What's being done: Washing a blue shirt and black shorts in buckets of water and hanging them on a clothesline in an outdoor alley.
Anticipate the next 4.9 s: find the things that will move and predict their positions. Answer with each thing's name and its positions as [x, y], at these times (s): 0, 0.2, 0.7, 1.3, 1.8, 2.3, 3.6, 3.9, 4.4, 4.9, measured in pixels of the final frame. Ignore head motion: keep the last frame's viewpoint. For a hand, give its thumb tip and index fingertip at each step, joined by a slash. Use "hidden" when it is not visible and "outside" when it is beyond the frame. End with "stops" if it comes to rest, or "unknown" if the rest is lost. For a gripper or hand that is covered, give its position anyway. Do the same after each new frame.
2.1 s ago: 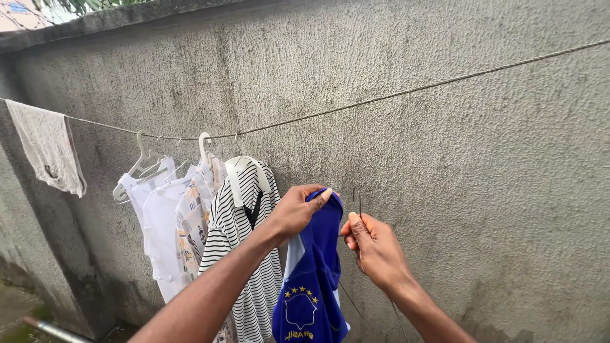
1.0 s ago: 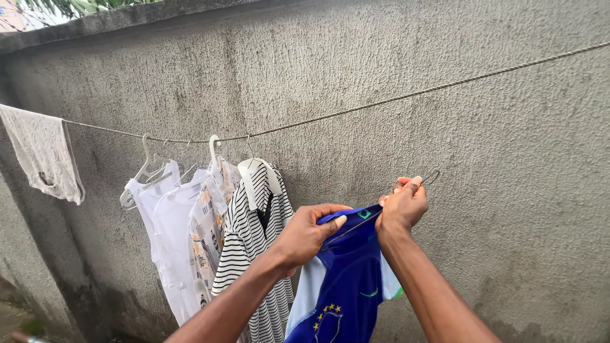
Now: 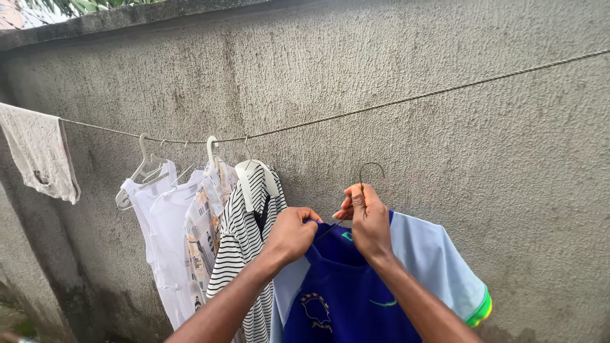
blue Brazil soccer jersey: [362, 291] [357, 292] [368, 292] [349, 294] [338, 286] [317, 278] [286, 279] [306, 281] [332, 279] [321, 280]
thin dark wire hanger: [358, 210] [378, 203] [382, 205] [357, 208] [344, 195] [315, 177] [290, 172] [317, 175] [340, 180] [344, 179]
left hand: [312, 229]/[321, 229] [314, 242]/[322, 239] [319, 227]/[316, 226] [337, 218]/[336, 219] [316, 206]/[317, 212] [285, 188]/[289, 193] [261, 181]/[264, 183] [290, 185]/[291, 186] [292, 212]/[287, 207] [267, 213]/[267, 217]
right hand: [360, 186]/[350, 191] [375, 181]/[364, 187] [381, 179]/[368, 185] [366, 186]/[360, 184] [385, 203]/[380, 205] [401, 198]/[391, 197] [378, 239]/[383, 220] [333, 188]/[340, 176] [331, 160]/[336, 180] [336, 161]/[339, 180]

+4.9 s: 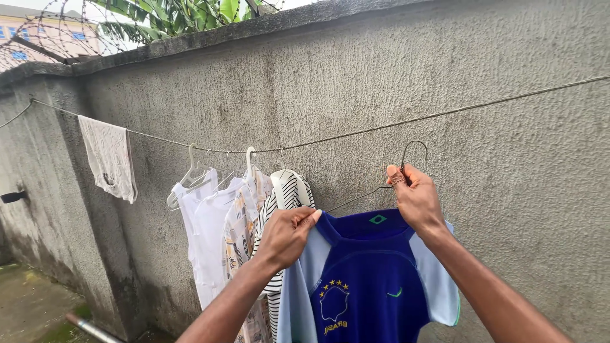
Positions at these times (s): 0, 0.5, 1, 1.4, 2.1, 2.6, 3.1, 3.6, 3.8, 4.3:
blue Brazil soccer jersey: [368, 284] [372, 281] [394, 282] [398, 283] [402, 285] [401, 284] [397, 286] [403, 278] [404, 278] [367, 284]
thin dark wire hanger: [396, 186] [395, 180] [409, 176] [421, 165] [434, 169] [434, 174] [434, 176] [435, 172] [427, 171] [376, 166]
left hand: [319, 213]/[318, 217] [322, 226]/[316, 218] [302, 278]/[310, 275] [281, 284]/[286, 286] [268, 270]/[266, 262] [266, 275]/[272, 271] [240, 266]/[236, 252] [247, 269]/[246, 259] [279, 255]/[281, 247] [298, 235]/[306, 242]
right hand: [389, 167]/[390, 186] [384, 167]/[389, 184] [400, 160]/[406, 177] [414, 148]/[414, 165] [428, 150]/[426, 165] [427, 156]/[424, 171] [428, 157]/[424, 171] [428, 153]/[423, 167] [420, 152]/[415, 166] [370, 145]/[366, 159]

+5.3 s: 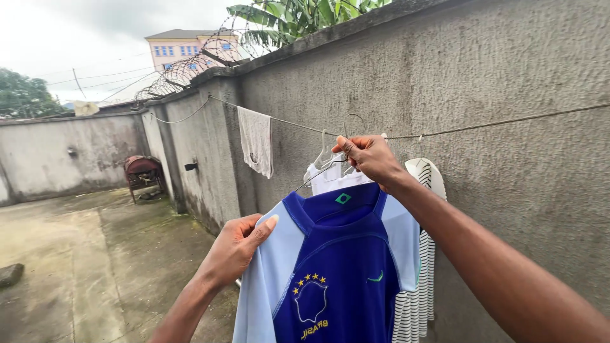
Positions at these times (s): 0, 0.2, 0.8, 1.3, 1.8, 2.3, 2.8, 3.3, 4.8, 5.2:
blue Brazil soccer jersey: [338, 274] [310, 277] [277, 289] [284, 291] [286, 295] [284, 297] [276, 299] [269, 299] [556, 269] [530, 242]
thin dark wire hanger: [345, 159] [306, 176] [287, 188] [285, 187] [286, 188] [276, 186] [272, 188] [258, 202] [592, 177] [545, 155]
left hand: [272, 222]/[281, 234] [253, 224]/[255, 224] [257, 199]/[254, 203] [256, 197]/[256, 202] [255, 196]/[254, 199] [242, 196]/[242, 198] [244, 199]/[245, 202] [229, 218]/[229, 224] [514, 204]/[515, 209] [498, 182]/[503, 183]
right hand: [339, 140]/[334, 154] [301, 157]/[299, 171] [287, 178]/[283, 186] [334, 204]/[330, 212] [355, 222]/[349, 218] [380, 248]/[373, 244] [352, 234]/[351, 211] [325, 237]/[330, 240] outside [602, 201]/[591, 200]

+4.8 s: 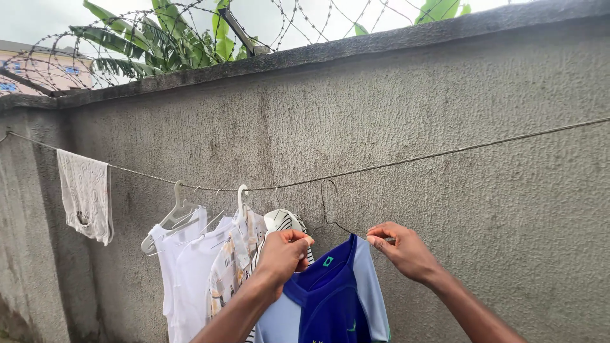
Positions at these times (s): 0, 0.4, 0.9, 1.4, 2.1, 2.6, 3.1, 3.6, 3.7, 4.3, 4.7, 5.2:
blue Brazil soccer jersey: [326, 300] [321, 274] [315, 267] [315, 285] [341, 312] outside outside outside outside outside outside hidden
thin dark wire hanger: [327, 221] [317, 200] [317, 195] [317, 204] [344, 228] [344, 228] [344, 228] [344, 228] [344, 228] [344, 228] hidden hidden
left hand: [309, 242]/[311, 245] [306, 220]/[309, 221] [306, 210]/[308, 212] [310, 231]/[305, 226] [340, 291]/[319, 271] outside outside outside outside outside unknown
right hand: [369, 238]/[369, 235] [361, 231]/[358, 230] [354, 239]/[349, 237] [346, 251]/[342, 252] [346, 299]/[347, 305] outside outside outside outside unknown

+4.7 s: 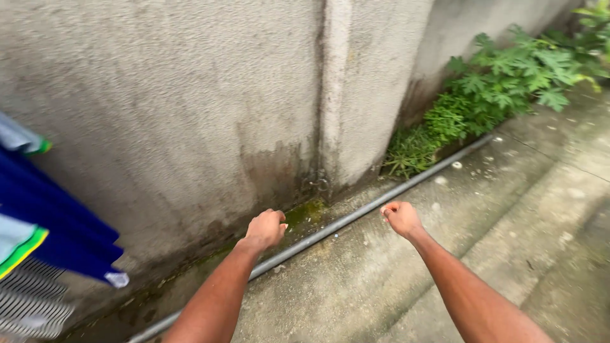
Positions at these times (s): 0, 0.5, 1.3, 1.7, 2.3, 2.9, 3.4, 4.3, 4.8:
left hand: [285, 226]/[283, 220] [360, 179]/[368, 182] [475, 179]/[482, 186] [576, 173]/[574, 184] outside outside outside outside outside
right hand: [385, 211]/[384, 214] [504, 234]/[495, 232] outside outside outside outside outside outside outside

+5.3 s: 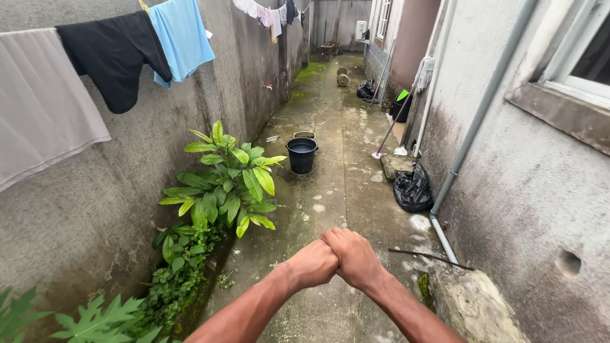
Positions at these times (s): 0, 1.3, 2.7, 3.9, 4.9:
left hand: [332, 267]/[332, 266] [330, 156]/[334, 153] [323, 119]/[324, 117] [306, 104]/[303, 105] [307, 105]/[303, 106]
right hand: [329, 257]/[324, 239] [329, 151]/[326, 143] [338, 114]/[340, 113] [329, 102]/[329, 104] [316, 102]/[316, 104]

